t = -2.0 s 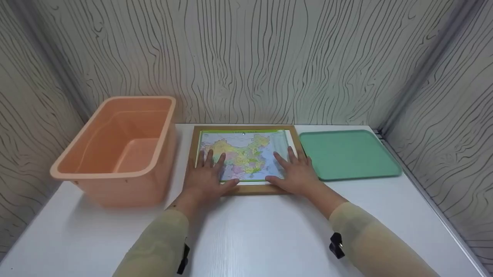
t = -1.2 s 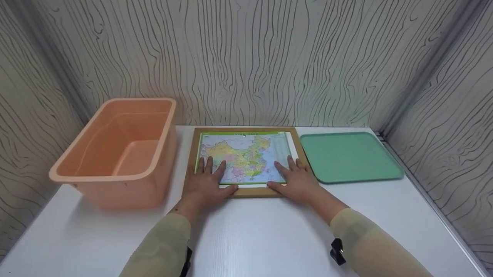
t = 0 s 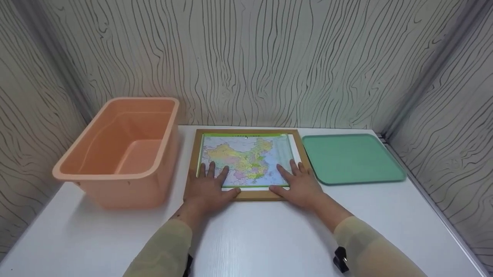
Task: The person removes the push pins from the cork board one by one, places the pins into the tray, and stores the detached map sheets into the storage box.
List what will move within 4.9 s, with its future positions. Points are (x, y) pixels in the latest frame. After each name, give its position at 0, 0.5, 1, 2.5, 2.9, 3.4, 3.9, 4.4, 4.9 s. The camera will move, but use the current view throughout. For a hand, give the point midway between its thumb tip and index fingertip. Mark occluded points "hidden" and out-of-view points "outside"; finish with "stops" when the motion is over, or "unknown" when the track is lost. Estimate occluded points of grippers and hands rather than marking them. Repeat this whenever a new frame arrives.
wood-framed cork board: (250, 163) (249, 167) (249, 172) (252, 185) (253, 188) (253, 191) stops
small metal push pin: (246, 137) (246, 141) (245, 145) (247, 154) (247, 157) stops
green-bordered map sheet: (247, 160) (247, 164) (247, 169) (249, 181) (250, 184) (250, 187) stops
left hand: (239, 185) (240, 190) (241, 195) (242, 210) (242, 214) unknown

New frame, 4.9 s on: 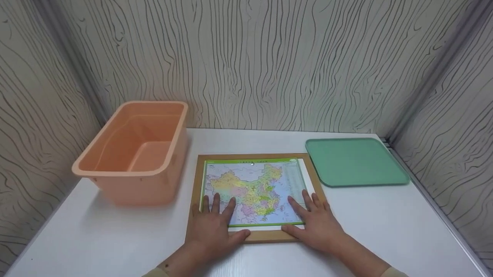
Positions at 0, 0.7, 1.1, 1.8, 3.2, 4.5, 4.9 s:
left hand: (248, 221) (248, 197) (249, 191) (249, 191) unknown

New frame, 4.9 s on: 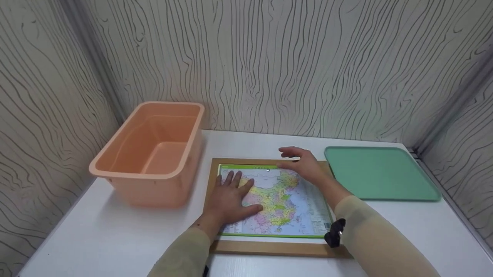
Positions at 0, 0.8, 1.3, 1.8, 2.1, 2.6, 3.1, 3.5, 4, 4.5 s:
right hand: (283, 164) (275, 167) (273, 172) (273, 176) stops

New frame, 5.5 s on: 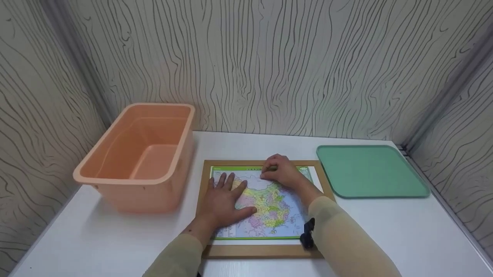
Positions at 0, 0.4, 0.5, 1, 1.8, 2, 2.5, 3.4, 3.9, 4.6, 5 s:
small metal push pin: (262, 172) (262, 172) (263, 171) (263, 169) (274, 163) (278, 161) (295, 160) (320, 157) (330, 162) (340, 167) (340, 168)
right hand: (268, 181) (268, 181) (268, 180) (269, 176) (279, 171) (284, 170) (301, 168) (326, 166) (335, 170) (345, 174) (346, 175)

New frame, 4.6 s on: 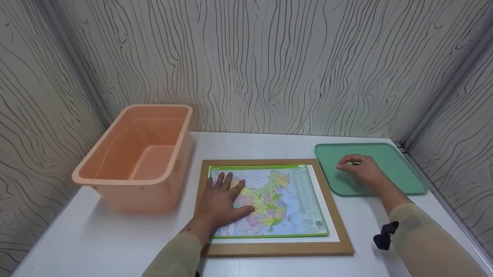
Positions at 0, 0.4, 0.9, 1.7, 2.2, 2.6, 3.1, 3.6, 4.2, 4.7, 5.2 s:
small metal push pin: (337, 165) (338, 166) (338, 168) (338, 172) stops
right hand: (343, 172) (344, 173) (343, 175) (343, 176) (343, 176) (342, 172) (335, 167) (325, 166) (316, 168) (313, 169) (311, 170)

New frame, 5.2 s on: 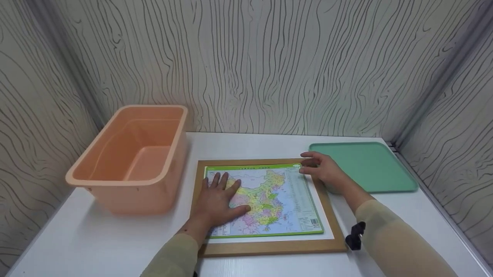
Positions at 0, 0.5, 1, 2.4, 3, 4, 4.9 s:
right hand: (306, 169) (305, 169) (304, 169) (300, 173) (300, 179) (304, 184) (308, 186)

